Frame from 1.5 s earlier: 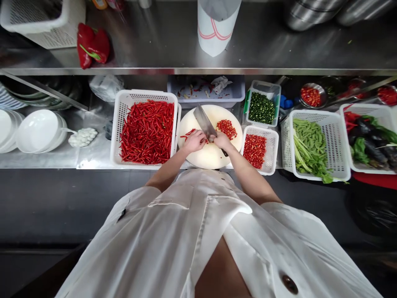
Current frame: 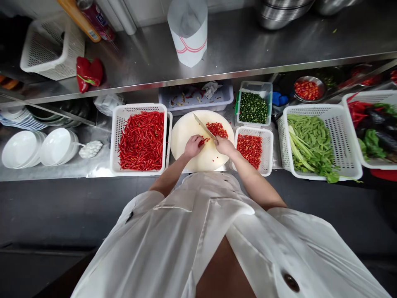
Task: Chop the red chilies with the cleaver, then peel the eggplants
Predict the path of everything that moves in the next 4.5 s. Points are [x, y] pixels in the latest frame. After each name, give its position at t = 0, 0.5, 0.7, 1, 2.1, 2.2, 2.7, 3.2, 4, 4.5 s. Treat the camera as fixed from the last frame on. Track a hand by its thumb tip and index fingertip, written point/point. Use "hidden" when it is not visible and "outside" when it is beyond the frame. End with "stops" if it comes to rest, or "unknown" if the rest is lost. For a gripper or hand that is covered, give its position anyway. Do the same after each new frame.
steel cleaver with black handle: [206, 129] [198, 128] [197, 128] [196, 128] [192, 130] [192, 131] [189, 132] [194, 134] [200, 128] [195, 128]
handful of whole red chilies: [202, 142] [203, 144] [202, 143] [202, 144] [197, 146] [196, 147] [195, 149] [192, 150] [203, 144] [201, 143]
left hand: [203, 144]/[203, 141] [204, 146]/[206, 145] [204, 146]/[206, 145] [203, 146]/[205, 145] [198, 148]/[200, 148] [197, 148]/[199, 148] [195, 150]/[197, 151] [195, 152]/[190, 141] [206, 146]/[206, 145] [203, 147]/[204, 146]
right hand: [215, 141]/[215, 141] [206, 138]/[207, 139] [206, 138]/[208, 140] [206, 139]/[208, 140] [201, 140]/[203, 142] [200, 141]/[202, 143] [198, 143]/[201, 145] [202, 142]/[203, 144] [209, 139]/[210, 139] [205, 139]/[207, 141]

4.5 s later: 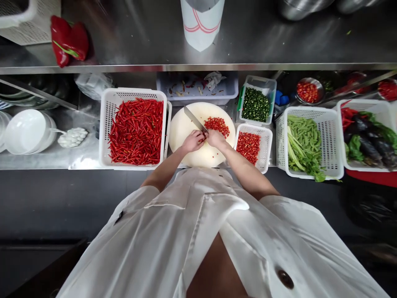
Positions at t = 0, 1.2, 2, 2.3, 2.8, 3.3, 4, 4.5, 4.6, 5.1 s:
steel cleaver with black handle: [197, 122] [193, 125] [192, 126] [191, 126] [191, 125] [189, 128] [202, 125] [192, 126] [190, 126] [188, 128]
handful of whole red chilies: [202, 138] [200, 141] [197, 142] [197, 142] [197, 142] [193, 143] [198, 138] [199, 143] stops
left hand: [204, 142]/[205, 141] [201, 145]/[202, 144] [199, 143]/[200, 143] [198, 144]/[200, 143] [197, 144]/[199, 143] [190, 145]/[193, 142] [199, 138]/[198, 137] [202, 146]/[201, 142] [199, 145]/[200, 143] [195, 145]/[198, 144]
right hand: [207, 134]/[208, 136] [203, 138]/[205, 140] [200, 138]/[202, 139] [200, 137]/[202, 139] [199, 136]/[201, 138] [199, 138]/[201, 138] [210, 137]/[210, 139] [202, 137]/[203, 138] [201, 137]/[202, 139] [199, 139]/[201, 140]

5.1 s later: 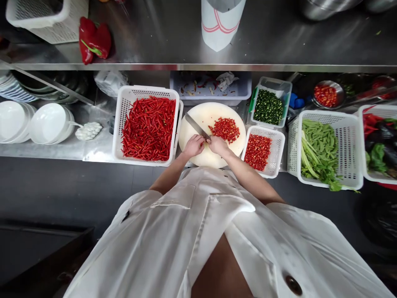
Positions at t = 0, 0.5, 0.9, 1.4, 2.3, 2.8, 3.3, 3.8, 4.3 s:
steel cleaver with black handle: [198, 127] [197, 131] [194, 132] [221, 125] [243, 143] [232, 138] [269, 139] [275, 155] [256, 139]
pile of chopped red chilies: [226, 129] [226, 129] [226, 129] [229, 130] [230, 143] [228, 134] [264, 131] hidden hidden
left hand: [203, 145]/[206, 144] [201, 147]/[203, 145] [199, 148]/[201, 147] [210, 150]/[205, 134] [231, 155]/[235, 136] [232, 136]/[229, 128] [273, 136]/[270, 125] [249, 153]/[249, 145] [224, 133]/[218, 121]
right hand: [208, 139]/[209, 141] [206, 142]/[207, 143] [204, 144]/[205, 145] [224, 142]/[224, 144] [241, 155]/[243, 159] [228, 152]/[228, 156] [265, 159]/[258, 159] [274, 167]/[277, 172] [253, 150]/[260, 155]

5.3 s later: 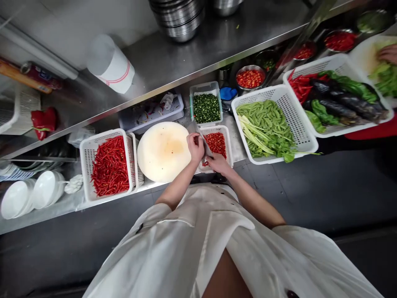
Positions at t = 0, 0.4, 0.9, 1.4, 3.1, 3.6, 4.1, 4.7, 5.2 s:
steel cleaver with black handle: [205, 146] [240, 147] [236, 149] [224, 148] [196, 149] [220, 135] [231, 142] [165, 153] [164, 154]
small white perforated basket: [215, 147] [215, 147] [215, 147] [215, 147] [215, 147] [215, 147] [215, 147] [215, 147] [217, 156]
left hand: [195, 137]/[194, 134] [214, 147]/[213, 147] [218, 157]/[218, 155] [180, 151]/[181, 151] [179, 152]/[180, 146] [212, 150]/[214, 148] [164, 169]/[165, 169] [160, 163]/[159, 157] [160, 164]/[157, 154]
right hand: [202, 158]/[206, 163] [242, 155]/[245, 165] [237, 158]/[241, 166] [223, 159]/[228, 165] [193, 160]/[201, 163] [222, 151]/[223, 154] [234, 154]/[235, 160] [187, 177]/[186, 176] [218, 169]/[221, 169]

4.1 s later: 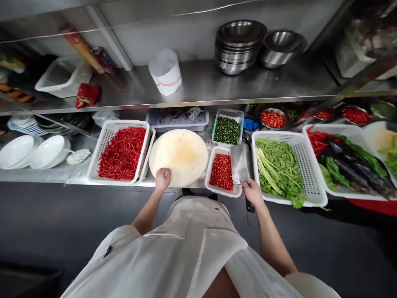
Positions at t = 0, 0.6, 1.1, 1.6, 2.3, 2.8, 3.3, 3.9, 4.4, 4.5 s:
steel cleaver with black handle: [242, 167] [176, 156] stops
small white perforated basket: [225, 171] [225, 171] [225, 176] [231, 166] [230, 169] [233, 160] [231, 164] [230, 163] [240, 163] [246, 161]
left hand: [170, 171]/[171, 171] [169, 164]/[170, 159] stops
right hand: [243, 179]/[242, 185] [191, 186]/[190, 185] [223, 189]/[226, 190] [227, 187]/[229, 185] [226, 185]/[229, 183] [230, 183]/[233, 181] [231, 186]/[234, 185] [235, 184]/[237, 184] [249, 179]/[250, 178] [257, 176]/[258, 176]

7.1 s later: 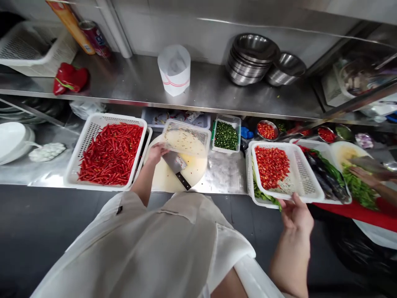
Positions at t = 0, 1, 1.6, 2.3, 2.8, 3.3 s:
small white perforated basket: [285, 171] [274, 161] [251, 152] [243, 146] [245, 147] [238, 163]
clear plastic tray: [185, 138] [177, 137] stops
clear tub of chopped green chilies: [226, 134] [224, 138] [224, 161] stops
left hand: [167, 142]/[166, 143] [221, 162]/[223, 157] [223, 156]/[221, 152] [218, 131]/[222, 134] [219, 131]/[223, 132] [218, 144]/[222, 144]
right hand: [290, 193]/[292, 191] [282, 180]/[284, 183] [261, 161]/[263, 163] [247, 162]/[250, 165] [251, 168]/[253, 170] [254, 190]/[258, 189]

